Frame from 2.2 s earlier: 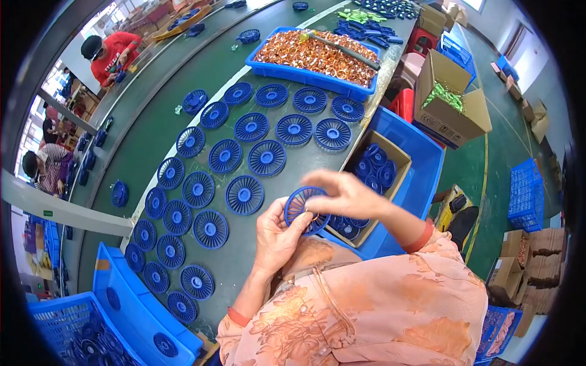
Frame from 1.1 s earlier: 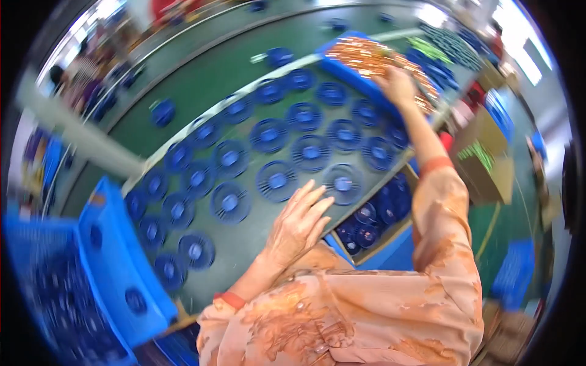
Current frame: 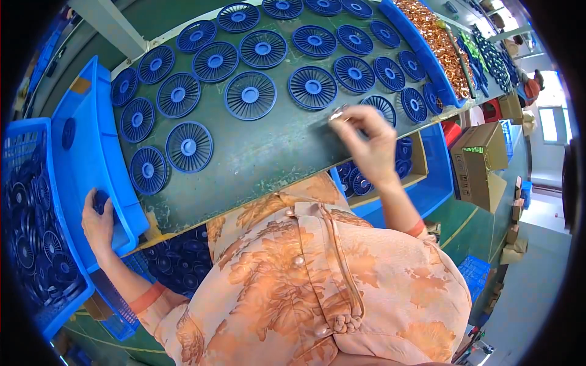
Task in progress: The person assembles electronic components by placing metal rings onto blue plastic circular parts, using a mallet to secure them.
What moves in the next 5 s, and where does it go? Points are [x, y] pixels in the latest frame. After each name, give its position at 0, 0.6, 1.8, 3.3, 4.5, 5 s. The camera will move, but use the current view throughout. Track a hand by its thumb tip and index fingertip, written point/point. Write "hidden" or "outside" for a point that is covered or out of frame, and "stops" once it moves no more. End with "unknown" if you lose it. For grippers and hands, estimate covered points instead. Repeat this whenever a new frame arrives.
blue round plastic grille: [100, 201] [87, 190] [232, 159] [199, 200] [163, 213] [163, 213]
blue round plastic grille: [69, 134] [69, 134] [69, 134] [69, 134] [84, 142] [185, 170]
copper metal ring: hidden [274, 140] [254, 152] [206, 201] hidden hidden
copper metal ring: hidden hidden hidden [263, 154] [261, 129] [227, 154]
left hand: [106, 201]/[92, 189] [77, 210]/[62, 195] [216, 163]/[226, 145] [207, 210]/[194, 195] [87, 146]/[81, 150] [165, 191]/[161, 185]
right hand: [335, 124]/[339, 115] [283, 151]/[281, 136] [258, 165]/[250, 136] [270, 164]/[274, 145] [269, 127]/[267, 112] [234, 168]/[218, 143]

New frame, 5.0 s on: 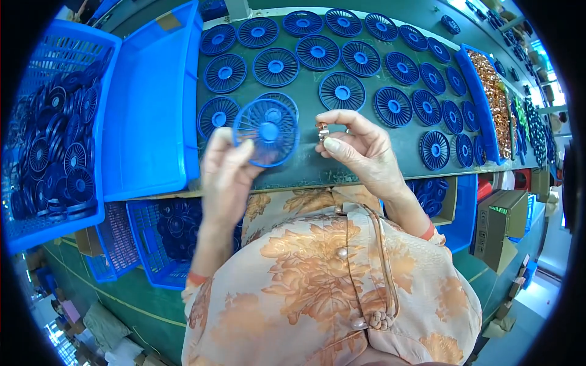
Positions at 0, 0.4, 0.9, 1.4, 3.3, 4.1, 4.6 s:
blue round plastic grille: [266, 133] [298, 141] [306, 155] [317, 185] [307, 155] stops
copper metal ring: [322, 132] [313, 144] [306, 155] hidden hidden hidden hidden
copper metal ring: [355, 133] [355, 133] [355, 133] [355, 133] [348, 126] [347, 132] [343, 135]
left hand: [245, 143]/[243, 136] [279, 146]/[283, 134] [292, 160]/[297, 142] [315, 186]/[316, 170] [113, 109]/[99, 101] [137, 142]/[125, 131] [136, 134]/[126, 136]
right hand: [326, 146]/[317, 120] [314, 158]/[310, 133] [312, 163]/[309, 145] [321, 201]/[316, 185] [349, 124]/[347, 117] [344, 143]/[341, 123] [354, 134]/[339, 119]

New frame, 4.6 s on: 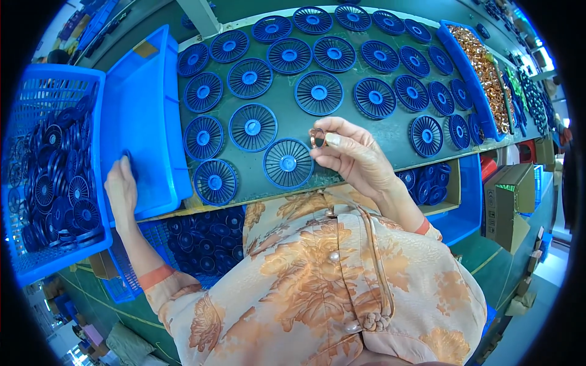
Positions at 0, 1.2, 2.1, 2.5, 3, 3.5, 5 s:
blue round plastic grille: [128, 167] [286, 142] [298, 160] [300, 182] [336, 155] [346, 152] [346, 152]
copper metal ring: [318, 138] [290, 142] [294, 162] hidden hidden hidden hidden
copper metal ring: [353, 139] [353, 139] [353, 139] [353, 139] [357, 146] [391, 137] [345, 126]
left hand: [132, 162]/[123, 165] [268, 139]/[280, 134] [285, 146]/[296, 145] [297, 168]/[301, 162] [325, 165]/[330, 151] [315, 146]/[309, 115] [274, 132]/[271, 124]
right hand: [331, 135]/[316, 122] [298, 152]/[291, 134] [305, 165]/[301, 150] [312, 197]/[306, 183] [355, 157]/[360, 147] [394, 145]/[392, 141] [347, 132]/[341, 115]

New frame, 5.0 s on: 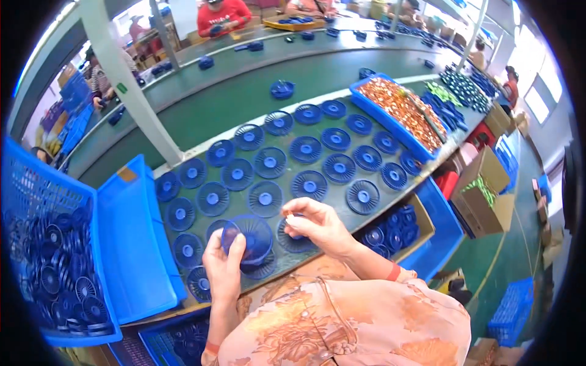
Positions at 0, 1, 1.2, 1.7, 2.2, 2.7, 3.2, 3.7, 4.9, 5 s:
blue round plastic grille: [296, 235] [296, 235] [296, 235] [296, 235] [341, 215] stops
blue round plastic grille: [247, 240] [276, 229] [276, 246] [292, 236] [263, 251] [263, 251] [263, 251] [263, 251] hidden hidden
mallet with yellow head: [424, 114] [424, 114] [424, 114] [424, 114] [424, 114] [424, 114] [428, 108] [447, 188] [435, 229] [436, 225]
copper metal ring: [288, 216] [275, 226] [281, 230] [294, 239] hidden hidden hidden hidden hidden hidden
left hand: [239, 234]/[236, 229] [266, 227]/[270, 221] [261, 237]/[270, 236] [293, 238]/[287, 226] [342, 236]/[348, 218] [305, 229]/[309, 221] [283, 226]/[289, 219] [295, 230]/[304, 224] [420, 119]/[419, 112] [416, 127]/[415, 118]
right hand: [290, 220]/[284, 208] [280, 236]/[277, 224] [279, 251]/[273, 240] [328, 225]/[332, 204] [359, 206]/[365, 191] [430, 131]/[436, 123] [438, 125]/[441, 119] [431, 206]/[428, 212] [420, 241]/[417, 249] [422, 239]/[418, 246]

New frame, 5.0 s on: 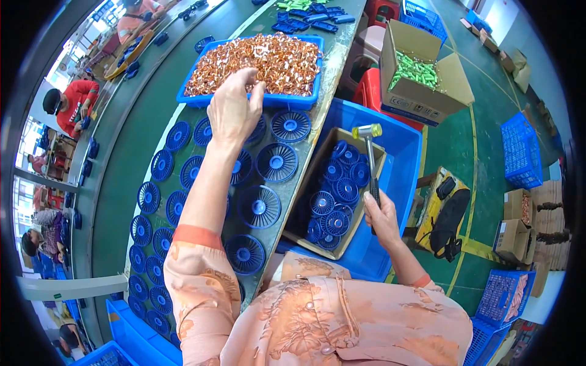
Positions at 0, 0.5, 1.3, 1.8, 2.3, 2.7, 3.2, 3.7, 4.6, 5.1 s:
mallet with yellow head: [372, 172] [377, 164] [366, 189] [366, 189] [367, 180] [319, 139] [299, 135] [309, 155] [307, 151] [313, 156]
left hand: [261, 84]/[253, 72] [338, 92]/[344, 66] [318, 65]/[315, 49] [309, 81]/[312, 59] [286, 81]/[284, 54] [292, 195]/[289, 167] [276, 217]/[273, 184] [259, 246]/[252, 216] [259, 258]/[254, 231] [257, 266]/[251, 242]
right hand: [366, 193]/[367, 202] [368, 184]/[365, 193] [361, 206]/[359, 215] [362, 205]/[360, 214] [366, 206]/[362, 212] [343, 163]/[342, 149] [335, 152]/[334, 132] [344, 168]/[346, 154] [341, 160]/[342, 147] [348, 169]/[348, 157]

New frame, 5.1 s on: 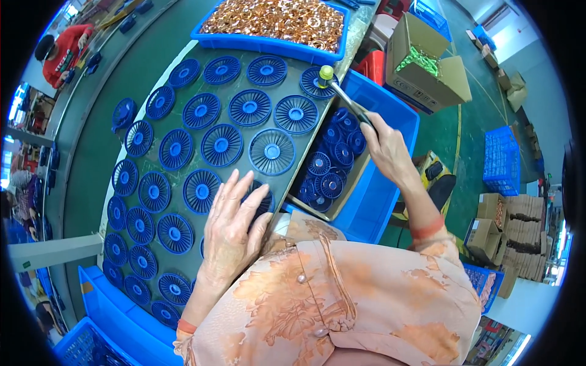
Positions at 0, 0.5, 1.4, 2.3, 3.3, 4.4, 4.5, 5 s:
mallet with yellow head: [348, 102] [333, 117] [348, 137] [321, 148] [257, 50] [283, 101] [283, 104] [210, 66]
blue round plastic grille: [296, 114] [296, 114] [300, 142] hidden hidden hidden hidden hidden
left hand: [264, 217]/[263, 187] [256, 226]/[247, 199] [293, 155]/[297, 127] [241, 227]/[228, 208] [211, 244]/[204, 234] [212, 251]/[207, 243] [212, 253]/[206, 245] [201, 255]/[193, 248]
right hand: [362, 127]/[362, 117] [348, 148]/[348, 136] [361, 165]/[360, 155] [344, 171]/[343, 158] [276, 75]/[278, 69] [306, 121]/[312, 116] [305, 119]/[311, 113] [222, 68]/[231, 66]

